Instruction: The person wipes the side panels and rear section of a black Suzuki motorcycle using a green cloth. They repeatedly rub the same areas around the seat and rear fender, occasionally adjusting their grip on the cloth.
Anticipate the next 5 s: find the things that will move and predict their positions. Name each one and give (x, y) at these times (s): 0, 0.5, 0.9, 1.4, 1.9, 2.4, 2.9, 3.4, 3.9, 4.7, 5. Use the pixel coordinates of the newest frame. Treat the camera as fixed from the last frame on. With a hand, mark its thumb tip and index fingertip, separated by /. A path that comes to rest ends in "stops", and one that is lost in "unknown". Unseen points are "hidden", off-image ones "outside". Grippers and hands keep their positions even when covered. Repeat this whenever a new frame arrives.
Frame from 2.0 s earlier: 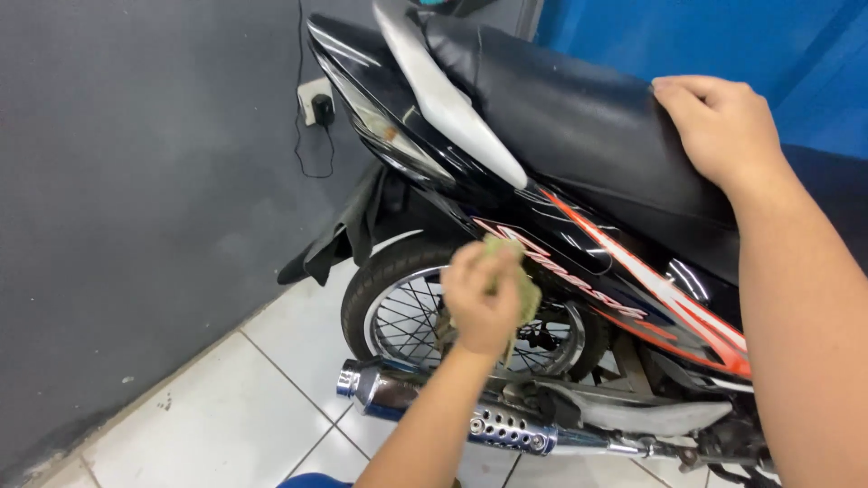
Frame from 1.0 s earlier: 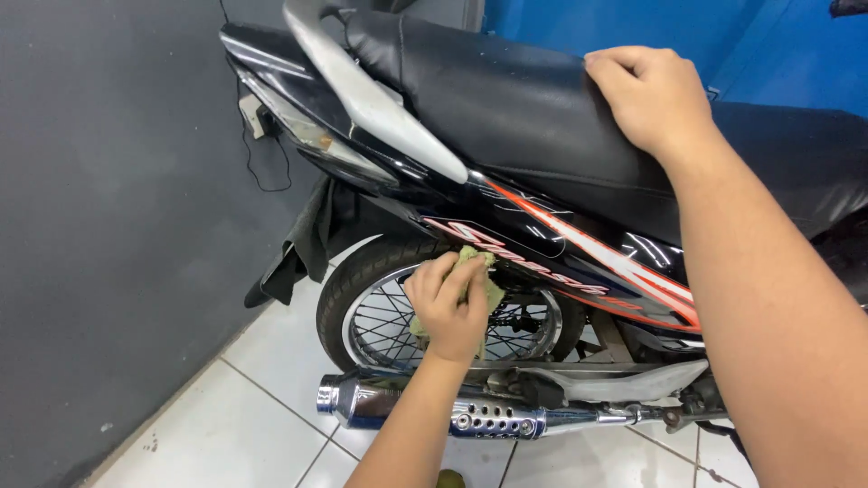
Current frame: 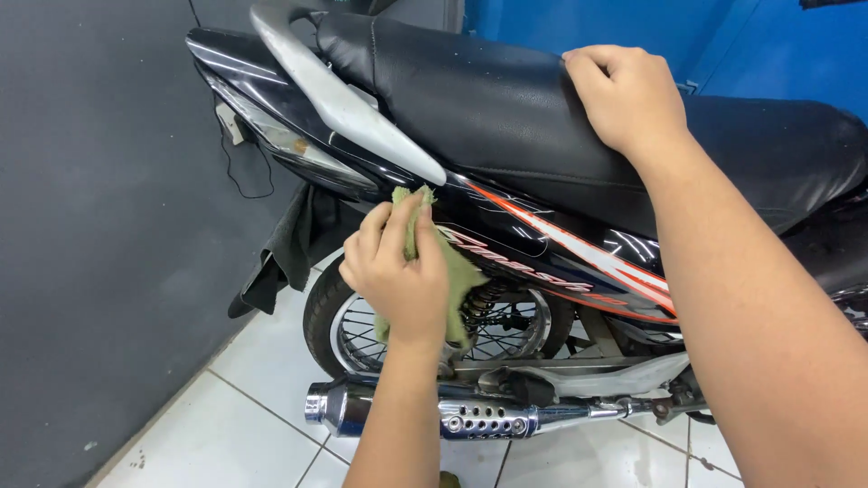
green cloth: (442, 266) (439, 266) (481, 281) (495, 280) (513, 319) (526, 329) (536, 329) (555, 333) (585, 339) (592, 342) (610, 341)
left hand: (431, 217)/(431, 203) (477, 238)/(480, 220) (482, 242)/(483, 232) (509, 282)/(500, 264) (479, 291)/(494, 280) (397, 351)/(391, 347) (421, 379)/(374, 375) (417, 406)/(376, 366) (423, 414)/(379, 373) (415, 358)/(364, 368) (414, 363)/(364, 378)
right hand: (577, 56)/(557, 65) (576, 56)/(558, 62) (598, 85)/(581, 81) (522, 339)/(524, 287) (516, 313)/(510, 288) (547, 311)/(556, 283) (567, 311)/(557, 288) (548, 309)/(537, 298) (603, 320)/(588, 308) (611, 310)/(612, 292) (630, 299)/(645, 286)

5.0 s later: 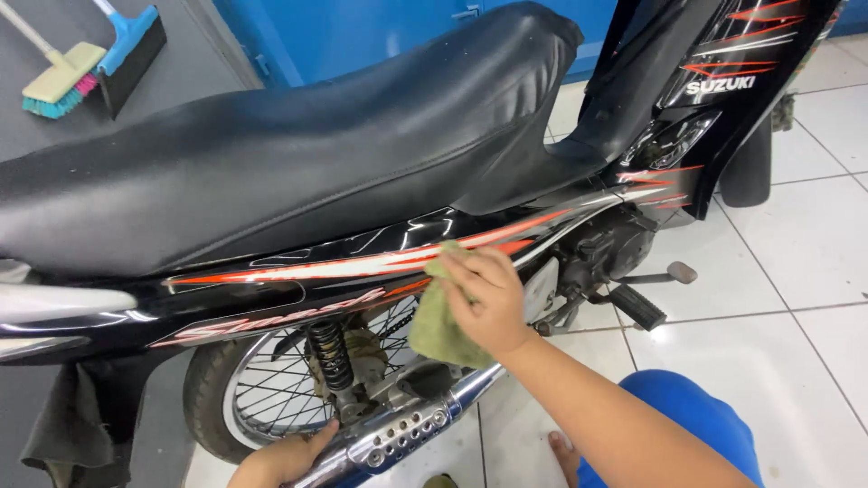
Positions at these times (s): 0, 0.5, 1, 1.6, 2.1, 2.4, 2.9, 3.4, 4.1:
green cloth: (441, 319) (438, 315) (465, 303) (534, 270) (540, 273) (526, 271) (511, 279) (508, 271) (502, 288)
left hand: (337, 413)/(306, 451) (336, 418)/(305, 447) (343, 422)/(308, 448) outside/(335, 427) (334, 473)/(327, 440) (343, 420)/(311, 451) (339, 419)/(314, 447) (339, 422)/(312, 442) (501, 310)/(464, 280)
right hand: (442, 269)/(441, 254) (448, 265)/(437, 247) (480, 248)/(467, 235) (542, 209)/(538, 201) (543, 208)/(544, 203) (538, 215)/(535, 205) (525, 225)/(524, 212) (516, 223)/(507, 208) (511, 237)/(520, 199)

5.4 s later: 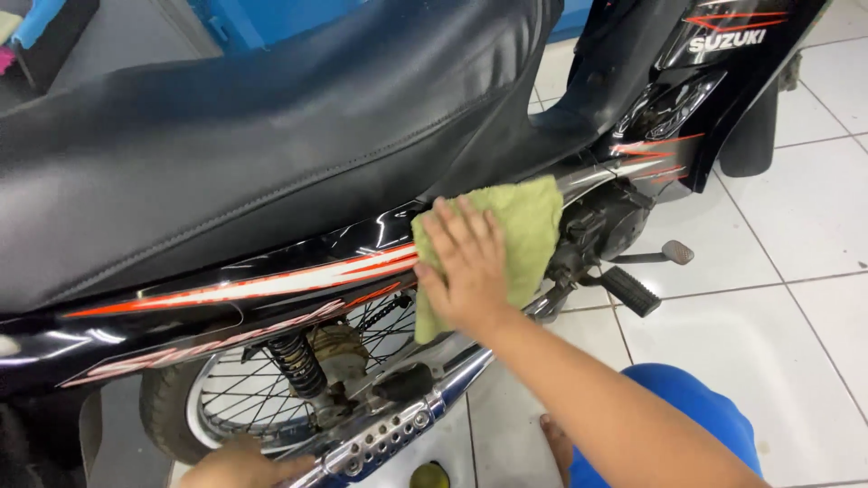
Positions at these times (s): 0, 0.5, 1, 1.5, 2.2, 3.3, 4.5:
green cloth: (495, 248) (462, 250) (449, 250) (467, 259) (498, 245) (535, 208) (504, 224)
left hand: (329, 446)/(269, 442) (287, 401)/(270, 453) (301, 401)/(280, 457) (304, 399)/(291, 476) (302, 403)/(280, 459) (303, 399)/(290, 477) (301, 399)/(278, 445)
right hand: (435, 251)/(438, 204) (431, 258)/(428, 211) (390, 289)/(406, 228) (472, 222)/(502, 180) (523, 205)/(551, 163) (554, 163)/(574, 144) (512, 181)/(553, 160)

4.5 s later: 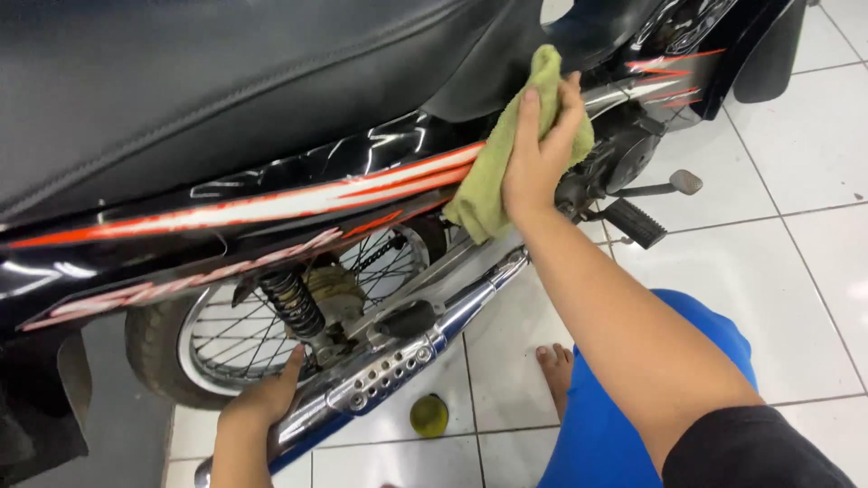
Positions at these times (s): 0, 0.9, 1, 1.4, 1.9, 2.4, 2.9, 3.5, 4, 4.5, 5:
green cloth: (515, 152) (483, 160) (483, 160) (451, 172) (385, 189) (312, 213) (257, 232) (219, 247) (207, 261) (254, 241) (317, 233)
left hand: (301, 342)/(281, 387) (297, 341)/(284, 383) (298, 341)/(287, 384) (278, 345)/(277, 397) (289, 346)/(276, 386) (288, 345)/(273, 393) (288, 355)/(282, 376) (283, 364)/(285, 379) (285, 358)/(286, 395) (286, 370)/(288, 362) (280, 376)/(287, 353)
right hand: (529, 99)/(573, 76) (431, 227)/(453, 145) (426, 221)/(455, 136) (412, 220)/(407, 172) (352, 238)/(323, 214) (250, 310)/(223, 216) (188, 321)/(151, 248) (186, 295)/(88, 271) (141, 305)/(85, 225) (208, 287)/(165, 217) (290, 275)/(260, 215)

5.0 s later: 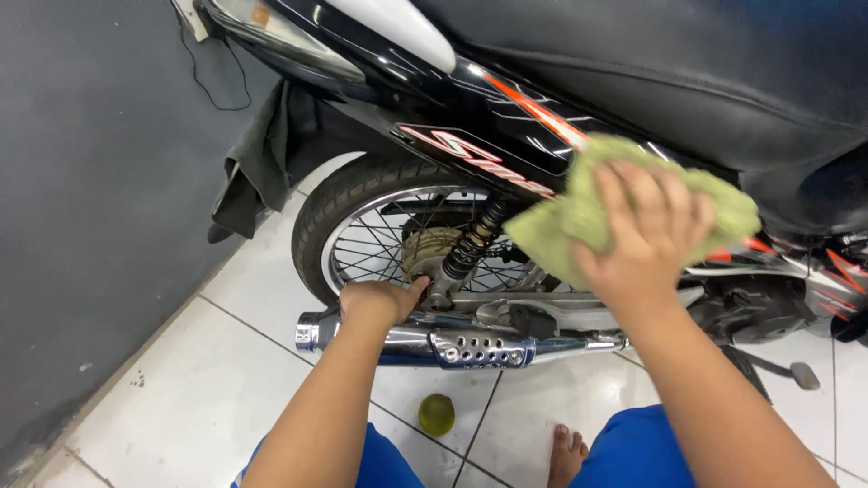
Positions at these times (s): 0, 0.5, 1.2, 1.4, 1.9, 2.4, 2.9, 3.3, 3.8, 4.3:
green cloth: (631, 210) (541, 179) (538, 163) (633, 213) (512, 153) (640, 217) (716, 246) (706, 243) (697, 244) (707, 248)
left hand: (419, 292)/(419, 279) (419, 296)/(414, 287) (429, 280)/(388, 304) (425, 285)/(401, 293) (430, 280)/(387, 313) (441, 279)/(392, 309) (449, 277)/(393, 305) (437, 275)/(383, 303) (433, 275)/(378, 298) (436, 276)/(384, 296)
right hand: (571, 225)/(593, 169) (476, 197)/(480, 135) (461, 183)/(469, 111) (576, 218)/(596, 172) (469, 174)/(436, 111) (561, 220)/(612, 167) (680, 227)/(736, 195) (646, 251)/(697, 210) (632, 241)/(691, 201) (677, 232)/(759, 203)

